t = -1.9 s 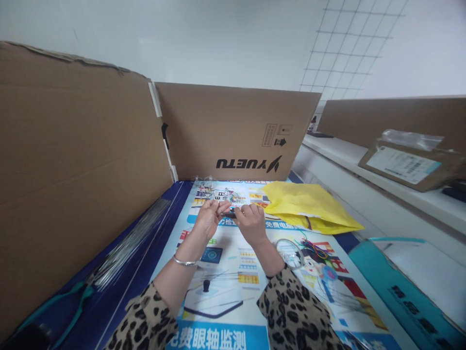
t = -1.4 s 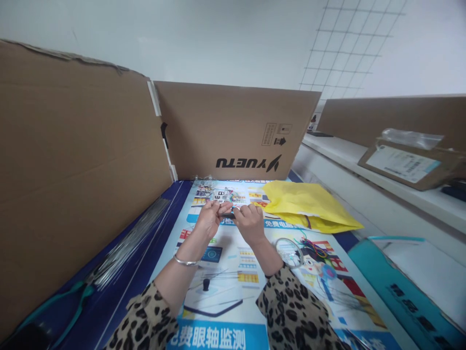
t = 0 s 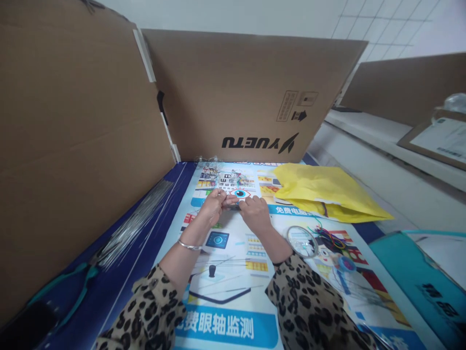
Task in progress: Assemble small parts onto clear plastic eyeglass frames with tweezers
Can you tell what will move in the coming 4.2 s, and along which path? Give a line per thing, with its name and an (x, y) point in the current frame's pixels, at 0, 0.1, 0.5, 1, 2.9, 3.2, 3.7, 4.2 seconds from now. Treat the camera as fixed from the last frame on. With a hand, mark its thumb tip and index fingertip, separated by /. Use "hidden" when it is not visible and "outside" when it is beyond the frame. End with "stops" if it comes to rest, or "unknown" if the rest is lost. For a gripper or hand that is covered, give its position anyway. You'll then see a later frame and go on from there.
left hand: (228, 192)/(225, 195) (228, 192)/(225, 195) (229, 192)/(227, 195) (232, 193)/(230, 195) (219, 185)/(224, 191) (228, 191)/(227, 200) stops

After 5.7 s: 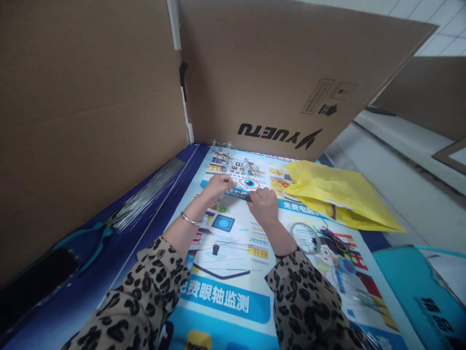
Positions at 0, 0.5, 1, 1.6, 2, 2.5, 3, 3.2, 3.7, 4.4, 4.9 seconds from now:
small dark metal pliers: (245, 197) (243, 197) (243, 198) (243, 198) (244, 198) (242, 198) (244, 200) (246, 198) (248, 195) (249, 193) (254, 190)
clear plastic and wire assembly: (235, 192) (236, 193) (236, 194) (236, 194) (237, 194) (237, 193) (238, 195) (237, 190) (240, 185) (242, 185) (227, 180)
left hand: (236, 184)/(232, 187) (241, 188)/(235, 190) (240, 189)/(235, 191) (241, 189)/(236, 191) (241, 188)/(236, 191) (241, 188)/(240, 192) (241, 191)/(243, 194) (236, 184)/(235, 187) (238, 184)/(238, 188) (242, 185)/(241, 188) (226, 181)/(226, 180)

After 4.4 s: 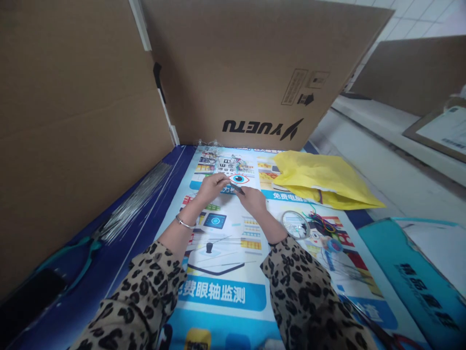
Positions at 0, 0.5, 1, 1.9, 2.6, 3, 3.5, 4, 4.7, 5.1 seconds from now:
small dark metal pliers: (238, 189) (243, 185) (244, 186) (244, 185) (248, 183) (248, 185) (247, 186) stops
clear plastic and wire assembly: (230, 182) (215, 178) hidden hidden (226, 186) (231, 184) (230, 189) stops
left hand: (229, 182)/(229, 184) (215, 179)/(214, 178) (221, 182)/(218, 178) (218, 186)/(221, 179) (226, 183)/(224, 183) (230, 188)/(234, 183) (229, 189)/(233, 187) (226, 189)/(228, 188) stops
right hand: (236, 191)/(240, 194) (243, 187)/(246, 191) (242, 187)/(245, 190) (242, 187)/(246, 192) (245, 184)/(248, 189) (247, 186)/(248, 187) (246, 187)/(247, 187) (246, 190)/(246, 188) (249, 187)/(247, 185) (249, 185)/(248, 184)

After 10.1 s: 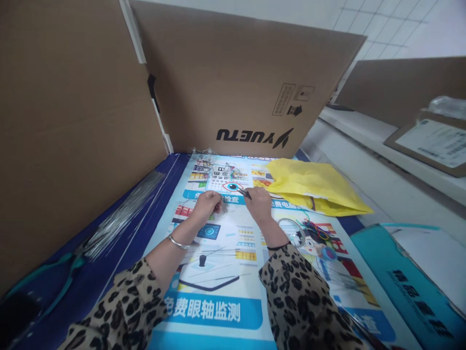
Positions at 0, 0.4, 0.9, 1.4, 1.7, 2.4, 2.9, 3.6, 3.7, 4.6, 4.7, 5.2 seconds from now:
small dark metal pliers: (245, 193) (234, 198) (233, 198) (232, 200) stops
left hand: (223, 196)/(221, 200) (226, 198)/(224, 201) (225, 201)/(225, 200) (224, 202)/(225, 202) (224, 202)/(225, 202) (223, 202)/(223, 204) (223, 201)/(223, 203) (223, 203)/(223, 205) stops
right hand: (246, 194)/(245, 192) (242, 197)/(240, 196) (241, 197)/(240, 198) (240, 198)/(240, 200) (240, 199)/(240, 200) (240, 199)/(239, 200) (240, 203)/(240, 202) stops

